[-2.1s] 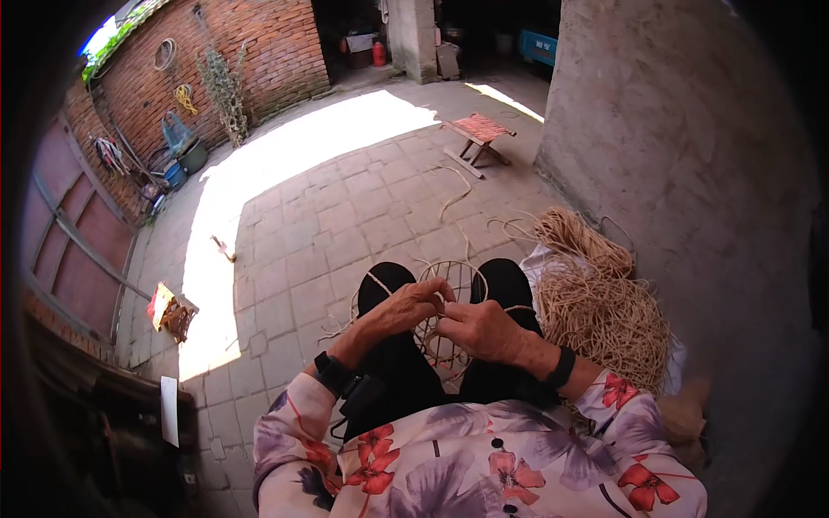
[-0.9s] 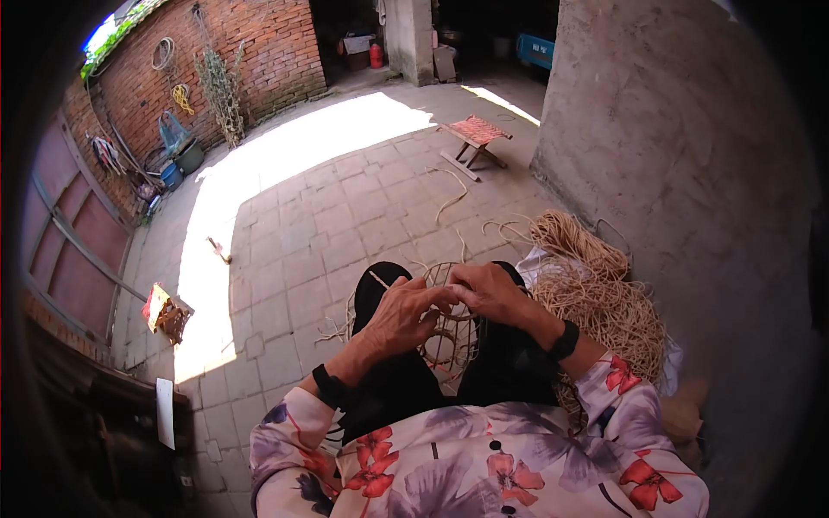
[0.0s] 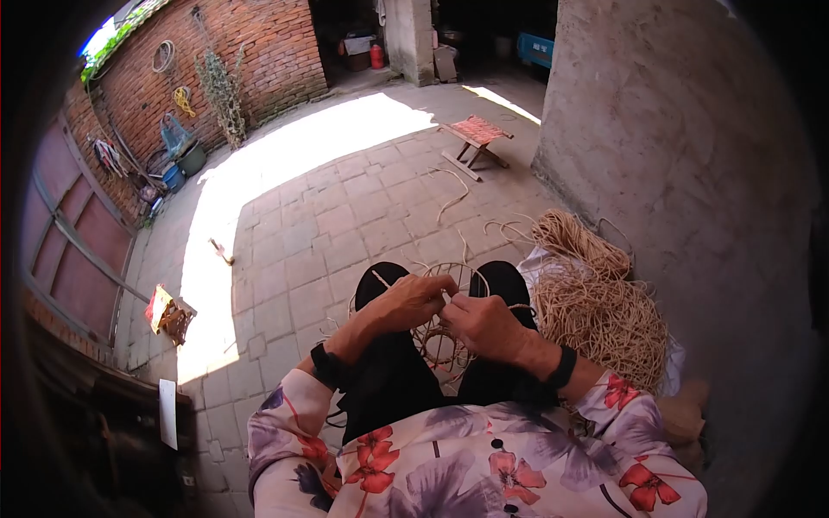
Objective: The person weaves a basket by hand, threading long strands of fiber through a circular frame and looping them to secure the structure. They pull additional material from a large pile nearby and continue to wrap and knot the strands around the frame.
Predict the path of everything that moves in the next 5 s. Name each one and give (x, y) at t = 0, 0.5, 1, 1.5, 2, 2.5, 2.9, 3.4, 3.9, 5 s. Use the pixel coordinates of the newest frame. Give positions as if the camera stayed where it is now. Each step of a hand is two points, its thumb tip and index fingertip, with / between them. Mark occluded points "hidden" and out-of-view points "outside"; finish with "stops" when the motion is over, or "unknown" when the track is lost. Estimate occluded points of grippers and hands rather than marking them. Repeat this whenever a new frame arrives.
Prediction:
long tan fiber strand: (474, 282) (453, 311) (471, 343) (454, 303) (460, 260) (451, 268) (459, 270) (451, 262) (451, 282) (462, 328)
left hand: (432, 310)/(450, 304) (444, 321)/(437, 315) (445, 335)/(441, 328) (454, 341)/(438, 328) (432, 281)/(425, 282) (458, 264)/(448, 266) (454, 267)/(449, 271) (457, 258)/(455, 262) (448, 257)/(444, 255) (449, 319)/(450, 321)
right hand: (452, 325)/(449, 319) (454, 306)/(464, 302) (485, 361)/(494, 355) (455, 299)/(471, 288) (458, 245)/(472, 243) (452, 265)/(460, 264) (472, 262)/(477, 257) (460, 266)/(464, 266) (460, 313)/(465, 311) (468, 354)/(459, 343)

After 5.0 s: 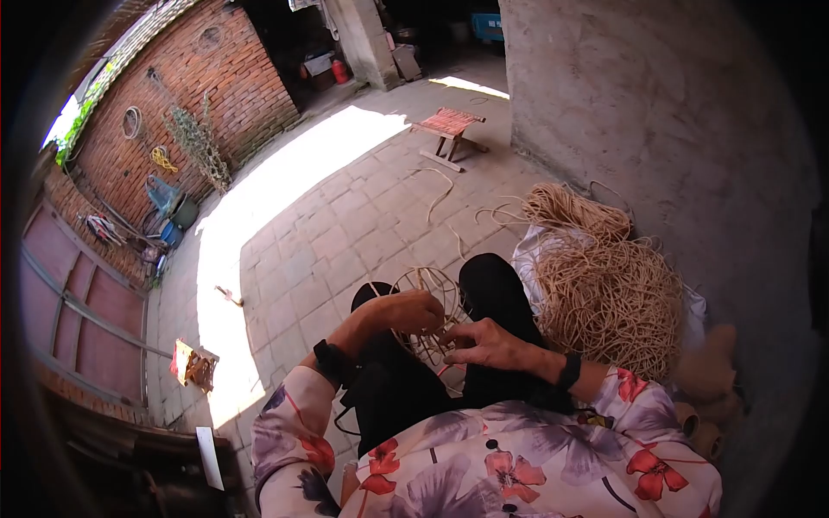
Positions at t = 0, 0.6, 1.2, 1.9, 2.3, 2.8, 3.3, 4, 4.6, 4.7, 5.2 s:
long tan fiber strand: (444, 333) (459, 346) (496, 308) (502, 306) (486, 269) (486, 264) (484, 287) (536, 250) (513, 310) (519, 307) (499, 287)
left hand: (430, 326)/(434, 327) (434, 334)/(434, 324) (435, 324)/(434, 324) (436, 323)/(439, 318) (439, 325)/(439, 320) (436, 328)/(434, 325) (433, 343)/(435, 327) (447, 327)/(443, 323) (446, 321)/(444, 320) (446, 323)/(445, 319) (446, 315)/(453, 306)
right hand: (451, 359)/(443, 349) (480, 370)/(493, 376) (545, 287)/(547, 272) (558, 286)/(559, 274) (482, 275)/(471, 275) (459, 340)/(453, 329) (455, 364)/(451, 359) (685, 209)/(678, 216) (583, 300)/(584, 302) (613, 283)/(614, 294) (618, 305)/(622, 299)

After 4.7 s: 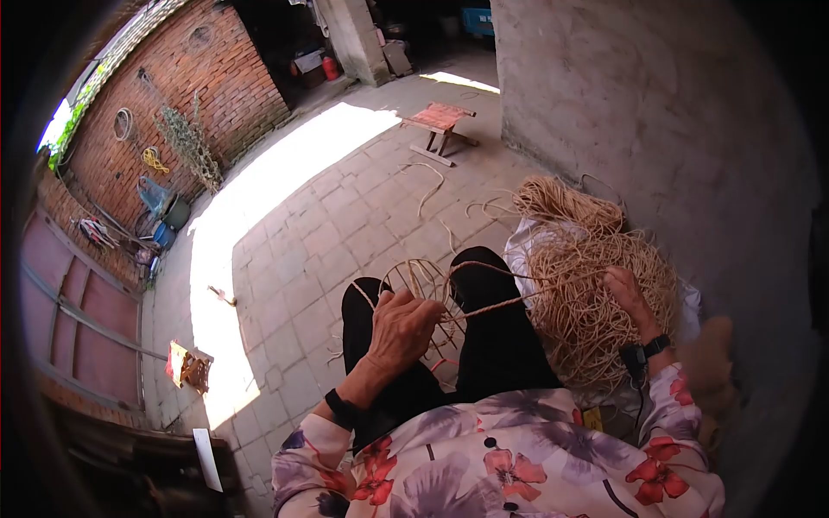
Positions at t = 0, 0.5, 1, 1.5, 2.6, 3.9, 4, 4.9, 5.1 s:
long tan fiber strand: (510, 300) (490, 281) (474, 280) (473, 276) (471, 318) (452, 273) (451, 273) (442, 273) (445, 278)
left hand: (436, 317)/(436, 313) (437, 309)/(443, 300) (430, 313)/(439, 296) (433, 331)/(436, 313) (435, 321)/(435, 316) (395, 339)/(405, 325) (396, 340)/(404, 322) (408, 348)/(402, 347) (411, 353)/(405, 352)
right hand: (606, 276)/(607, 286) (612, 297)/(615, 291) (450, 319)/(452, 317) (450, 330)/(452, 326) (498, 330)/(500, 322) (426, 329)/(422, 320) (423, 327)/(419, 319) (429, 334)/(417, 326) (423, 338)/(420, 325)

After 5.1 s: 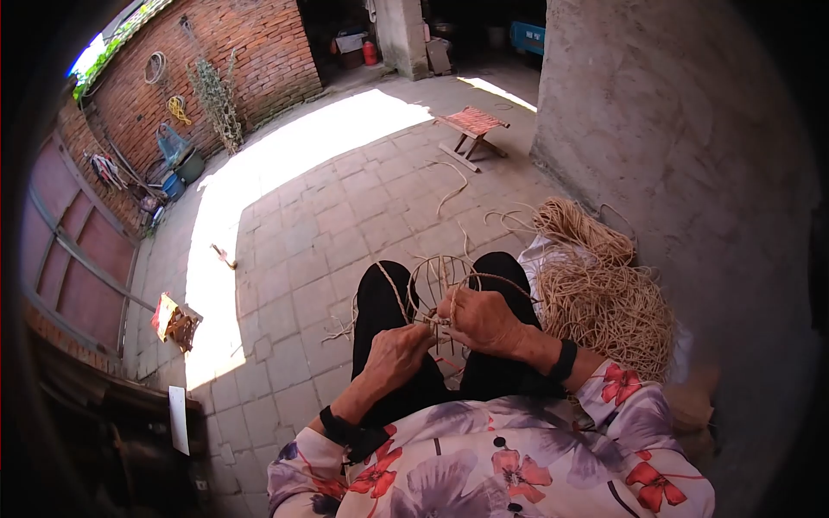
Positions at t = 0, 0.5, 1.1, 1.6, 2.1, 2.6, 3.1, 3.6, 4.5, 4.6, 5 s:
long tan fiber strand: (479, 275) (480, 273) (480, 269) (488, 272) (518, 250) (496, 231) (479, 248) (483, 233) (496, 270) stops
left hand: (432, 343)/(425, 341) (425, 326)/(419, 323) (438, 321)/(435, 315) (440, 312)/(436, 313) (442, 312)/(441, 315) (451, 318)/(447, 328) (448, 316)/(438, 317) (450, 325)/(460, 327) (455, 324)/(460, 329) stops
right hand: (447, 329)/(448, 316) (437, 326)/(438, 314) (448, 315)/(453, 308) (473, 290)/(478, 299) (494, 279)/(488, 290) (460, 258)/(458, 270) (435, 291)/(440, 306) (427, 269)/(427, 283) (457, 302)/(461, 309) (453, 302)/(454, 306) (449, 309)/(452, 308)

